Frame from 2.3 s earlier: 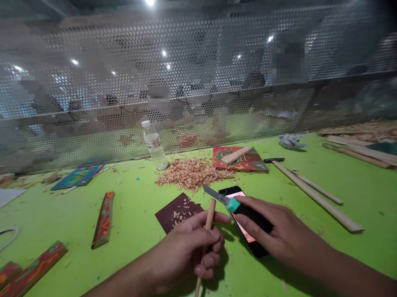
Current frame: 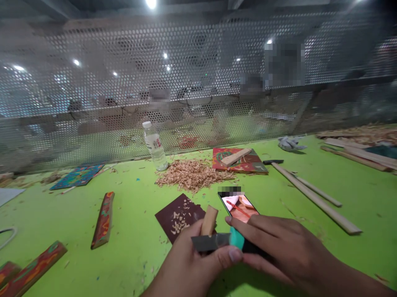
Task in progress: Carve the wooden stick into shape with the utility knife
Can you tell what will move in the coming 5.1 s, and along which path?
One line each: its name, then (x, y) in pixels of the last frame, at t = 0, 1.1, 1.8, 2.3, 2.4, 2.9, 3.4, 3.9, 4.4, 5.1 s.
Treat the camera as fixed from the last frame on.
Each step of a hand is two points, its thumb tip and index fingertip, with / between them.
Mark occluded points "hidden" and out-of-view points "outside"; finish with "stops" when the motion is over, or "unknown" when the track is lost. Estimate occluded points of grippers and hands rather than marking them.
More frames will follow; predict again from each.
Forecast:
carved wooden stick: (207, 230) (203, 234) (201, 241) (200, 232) (200, 230) (209, 230) (205, 236) (210, 232) (209, 231) (202, 235)
black and teal utility knife: (241, 242) (250, 214) (244, 237) (244, 227) (248, 216) (245, 242) (246, 232) (258, 209) (252, 217) (246, 232)
left hand: (250, 249)/(233, 239) (233, 227)/(221, 244) (238, 236)/(227, 243) (227, 219)/(207, 246) (229, 223)/(219, 241) (263, 255)/(238, 250) (247, 231)/(226, 250) (239, 221)/(225, 240) (233, 227)/(222, 212) (232, 224)/(217, 247)
right hand: (243, 252)/(225, 224) (245, 223)/(236, 201) (248, 246)/(230, 220) (245, 239)/(233, 213) (249, 230)/(238, 204) (253, 250)/(230, 225) (253, 240)/(235, 218) (256, 219)/(243, 197) (251, 227)/(235, 204) (245, 241)/(231, 215)

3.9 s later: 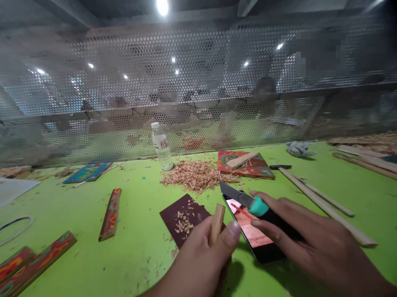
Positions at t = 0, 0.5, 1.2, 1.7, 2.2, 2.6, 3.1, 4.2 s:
carved wooden stick: (215, 231) (214, 230) (207, 234) (208, 224) (212, 225) (215, 226) (211, 232) (211, 243)
black and teal utility knife: (264, 211) (258, 220) (251, 233) (256, 220) (247, 227) (248, 243) (249, 230) (247, 224)
left hand: (245, 221)/(229, 240) (238, 227)/(227, 213) (237, 224)/(221, 246) (230, 213)/(212, 240) unknown
right hand: (262, 222)/(249, 198) (257, 229)/(241, 205) (250, 242)/(237, 216) (255, 235)/(243, 207) (249, 237)/(235, 215) (256, 254)/(233, 226) (250, 242)/(237, 212) (246, 235)/(234, 213)

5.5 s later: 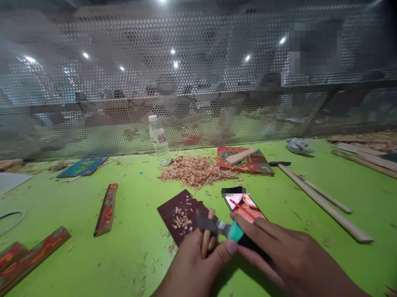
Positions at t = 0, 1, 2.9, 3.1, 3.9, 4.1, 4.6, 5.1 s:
carved wooden stick: (206, 241) (206, 238) (207, 227) (207, 228) (210, 231) (210, 231) (206, 240) (210, 230)
black and teal utility knife: (240, 236) (242, 227) (241, 240) (240, 237) (239, 248) (239, 246) (244, 228) (239, 245)
left hand: (239, 240)/(241, 227) (233, 234)/(230, 221) (241, 240)/(240, 232) unknown
right hand: (248, 246)/(232, 222) (246, 241)/(231, 218) (236, 249)/(228, 234) (238, 246)/(226, 225) (239, 259)/(223, 232) (245, 261)/(226, 231) (242, 241)/(230, 212) (244, 257)/(225, 228)

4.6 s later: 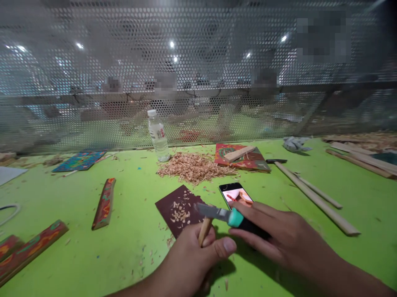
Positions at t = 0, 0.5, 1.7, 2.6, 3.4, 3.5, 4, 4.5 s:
carved wooden stick: (203, 233) (208, 223) (203, 227) (227, 217) (213, 214) (212, 216) (214, 216) (211, 219)
black and teal utility knife: (241, 221) (236, 237) (250, 204) (263, 215) (258, 200) (252, 211) (247, 218) (246, 218)
left hand: (239, 242)/(222, 247) (243, 246)/(237, 225) (225, 214)/(212, 246) (205, 189)/(202, 192) (233, 255)/(216, 244) (238, 253)/(219, 248) (228, 230)/(223, 245) (232, 240)/(217, 238)
right hand: (239, 233)/(227, 206) (240, 248)/(222, 222) (242, 216)/(235, 196) (249, 238)/(252, 235) (248, 203)/(247, 211) (241, 215)/(243, 219) (237, 224)/(237, 224) (237, 224)/(243, 229)

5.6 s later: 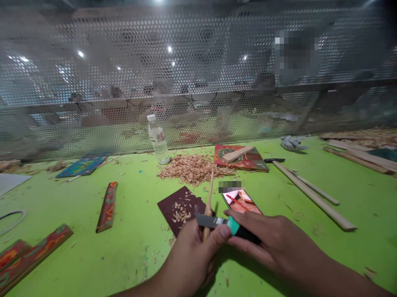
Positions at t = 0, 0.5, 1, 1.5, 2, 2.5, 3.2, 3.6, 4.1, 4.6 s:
carved wooden stick: (208, 213) (208, 215) (208, 214) (207, 214) (208, 217) (205, 218) (208, 215) (206, 222) (209, 217) (207, 217)
black and teal utility knife: (237, 229) (240, 234) (238, 233) (240, 229) (237, 233) (240, 219) (237, 232) (240, 223) (240, 236) (240, 218)
left hand: (232, 225)/(221, 238) (236, 240)/(226, 234) (232, 232)/(228, 240) (239, 238)/(227, 241) (239, 238)/(235, 235) (228, 228)/(223, 226) (233, 228)/(225, 238) (234, 231)/(222, 235) (243, 245)/(233, 228) (231, 228)/(226, 230)
right hand: (233, 240)/(223, 219) (231, 248)/(227, 235) (235, 247)/(223, 221) (235, 243)/(223, 220) (236, 248)/(222, 220) (236, 233)/(225, 207) (233, 245)/(220, 219) (236, 237)/(223, 212) (233, 249)/(221, 227) (232, 227)/(226, 204)

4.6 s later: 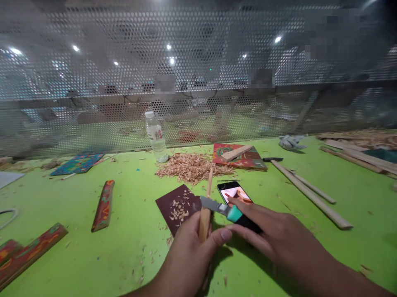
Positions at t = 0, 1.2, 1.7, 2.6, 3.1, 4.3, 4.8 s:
black and teal utility knife: (239, 217) (240, 221) (237, 228) (240, 229) (242, 218) (237, 235) (241, 218)
left hand: (230, 227)/(224, 228) (234, 232)/(228, 232) (235, 232)/(232, 232) (238, 236)/(235, 230) (231, 225)/(227, 237) (247, 250)/(232, 230) (235, 235)/(231, 242)
right hand: (231, 226)/(225, 203) (232, 230)/(223, 209) (234, 240)/(222, 213) (230, 239)/(223, 225) (236, 228)/(224, 201) (229, 246)/(218, 223) (237, 228)/(224, 201)

